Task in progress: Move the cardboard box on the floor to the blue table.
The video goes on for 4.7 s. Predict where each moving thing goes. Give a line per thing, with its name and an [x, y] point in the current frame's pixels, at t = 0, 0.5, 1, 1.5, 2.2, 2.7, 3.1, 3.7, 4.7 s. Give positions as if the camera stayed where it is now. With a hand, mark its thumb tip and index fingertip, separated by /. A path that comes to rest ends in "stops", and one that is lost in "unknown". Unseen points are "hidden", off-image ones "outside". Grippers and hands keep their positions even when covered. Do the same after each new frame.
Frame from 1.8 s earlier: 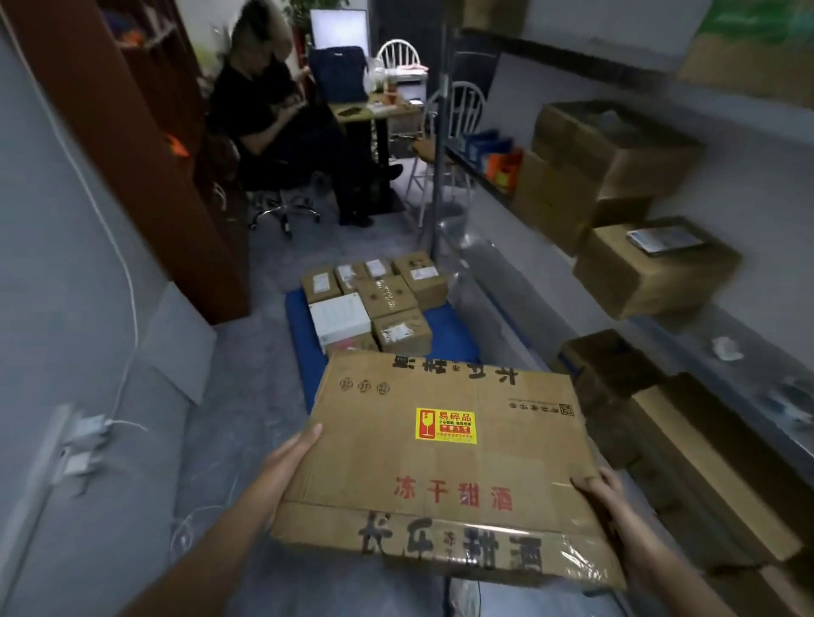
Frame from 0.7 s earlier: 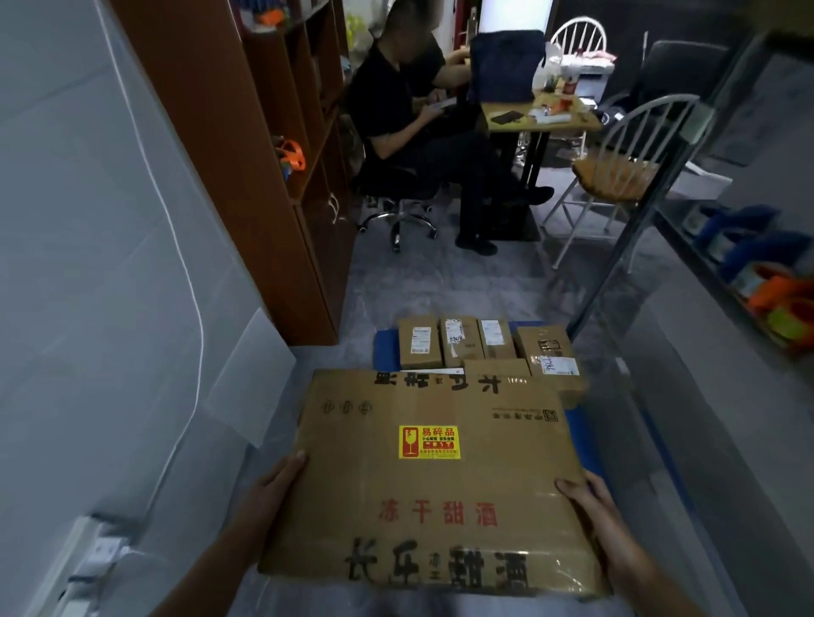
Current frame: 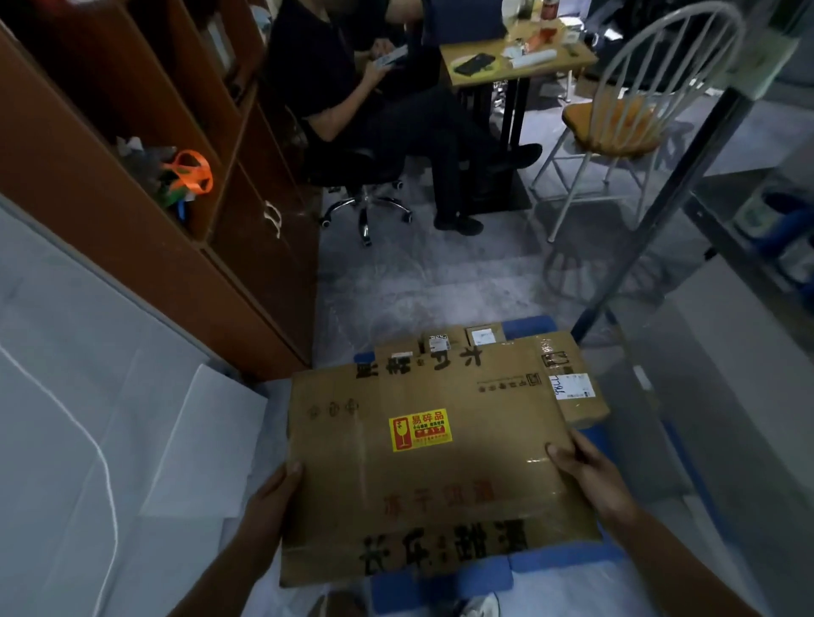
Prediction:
large cardboard box with yellow fragile sticker: [430, 466] [430, 369] [433, 352] [431, 361] [441, 363] stops
left hand: [304, 462]/[309, 463] [347, 363]/[351, 358] [382, 357]/[378, 349] [378, 368]/[370, 360] [450, 280]/[447, 257] [512, 317]/[525, 270] outside unknown
right hand: [548, 448]/[555, 423] [514, 364]/[528, 350] [505, 352]/[507, 337] [489, 352]/[498, 345] [529, 277]/[536, 259] [603, 339]/[625, 303] outside unknown

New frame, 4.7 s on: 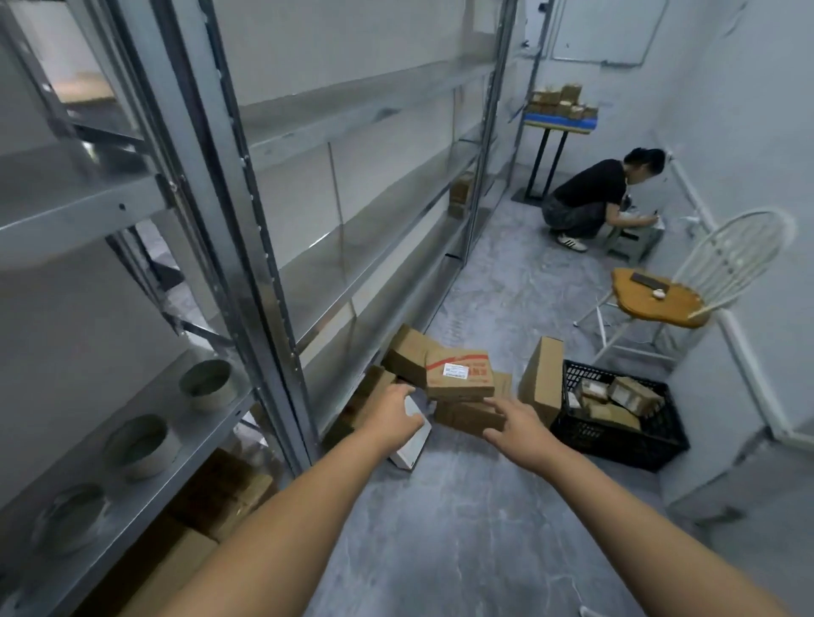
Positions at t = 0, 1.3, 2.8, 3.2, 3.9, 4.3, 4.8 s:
flat cardboard box with red stripe: [459, 373] [463, 359] [439, 302] [411, 365] outside outside hidden
left hand: [422, 414]/[415, 390] [449, 333]/[446, 333] [419, 298]/[424, 298] [417, 404]/[417, 402] outside outside unknown
right hand: [485, 432]/[486, 400] [486, 330]/[487, 328] [477, 271]/[469, 272] [439, 313]/[428, 311] outside outside unknown

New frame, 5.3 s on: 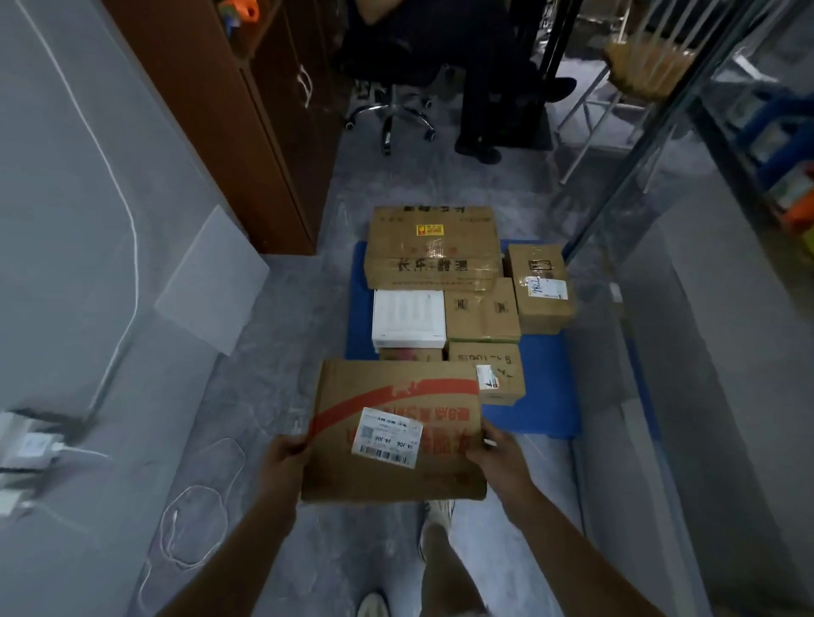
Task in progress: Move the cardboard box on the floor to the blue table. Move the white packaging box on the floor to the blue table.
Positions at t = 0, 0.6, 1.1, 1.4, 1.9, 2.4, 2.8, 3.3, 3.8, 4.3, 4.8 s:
flat cardboard box with red stripe: [396, 430] [387, 372] [401, 374] [401, 364] [409, 377] stops
left hand: [310, 457]/[312, 449] [339, 387]/[339, 377] [356, 389]/[356, 383] [374, 359]/[378, 359] [459, 273]/[460, 262] [719, 403]/[734, 364] outside unknown
right hand: [470, 450]/[457, 424] [437, 385]/[428, 369] [427, 381]/[440, 367] [437, 377]/[433, 366] [532, 281]/[538, 272] [799, 493]/outside outside unknown

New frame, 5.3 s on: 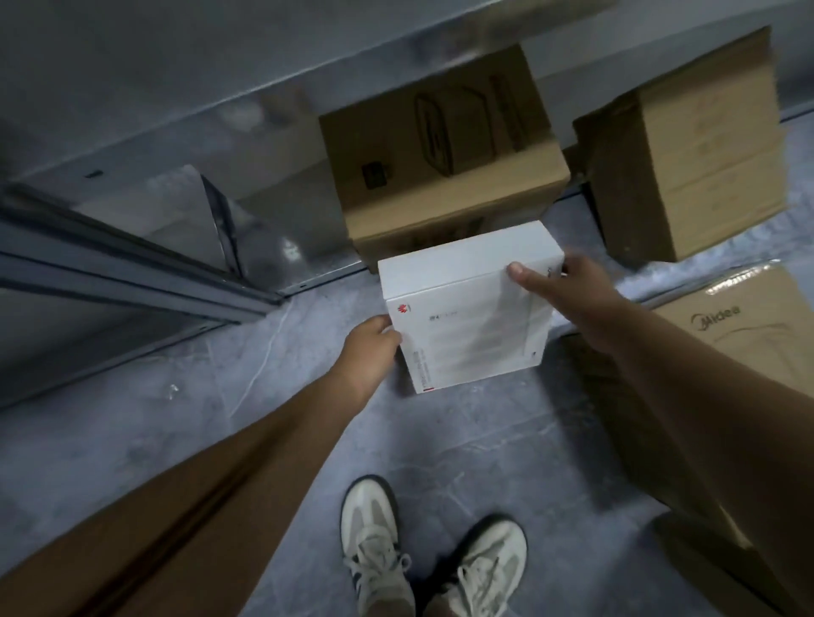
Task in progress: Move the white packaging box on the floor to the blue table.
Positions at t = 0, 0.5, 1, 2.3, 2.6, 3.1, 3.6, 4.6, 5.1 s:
white Huawei router box: [472, 309] outside hidden hidden hidden hidden hidden outside outside

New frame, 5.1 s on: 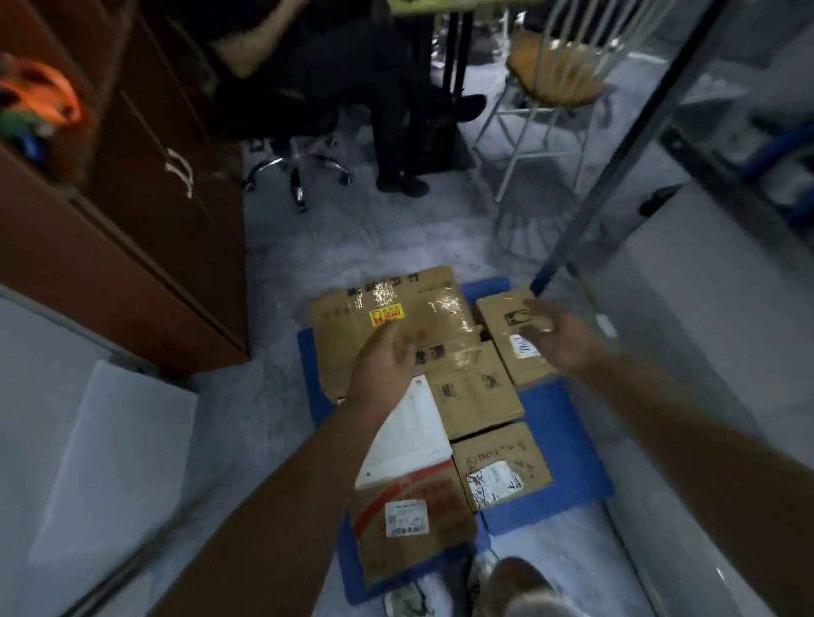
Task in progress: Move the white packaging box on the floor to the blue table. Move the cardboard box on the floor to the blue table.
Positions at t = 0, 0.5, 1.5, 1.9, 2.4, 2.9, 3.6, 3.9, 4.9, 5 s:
left hand: [411, 346]/[402, 321] outside unknown
right hand: [521, 331]/[526, 310] outside unknown

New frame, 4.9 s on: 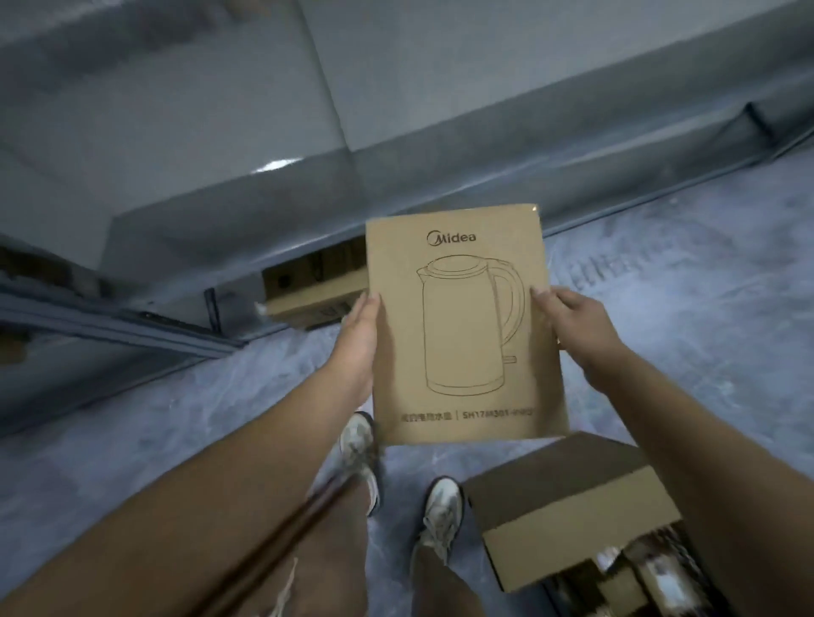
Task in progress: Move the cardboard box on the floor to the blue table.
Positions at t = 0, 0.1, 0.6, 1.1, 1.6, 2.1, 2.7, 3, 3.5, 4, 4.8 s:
Midea kettle cardboard box: [464, 324] [459, 309] [192, 348] outside outside outside outside outside outside outside outside
left hand: [374, 288]/[376, 290] [348, 267]/[353, 264] outside unknown
right hand: [534, 287]/[524, 298] [559, 267]/[554, 309] [275, 164]/[264, 164] unknown

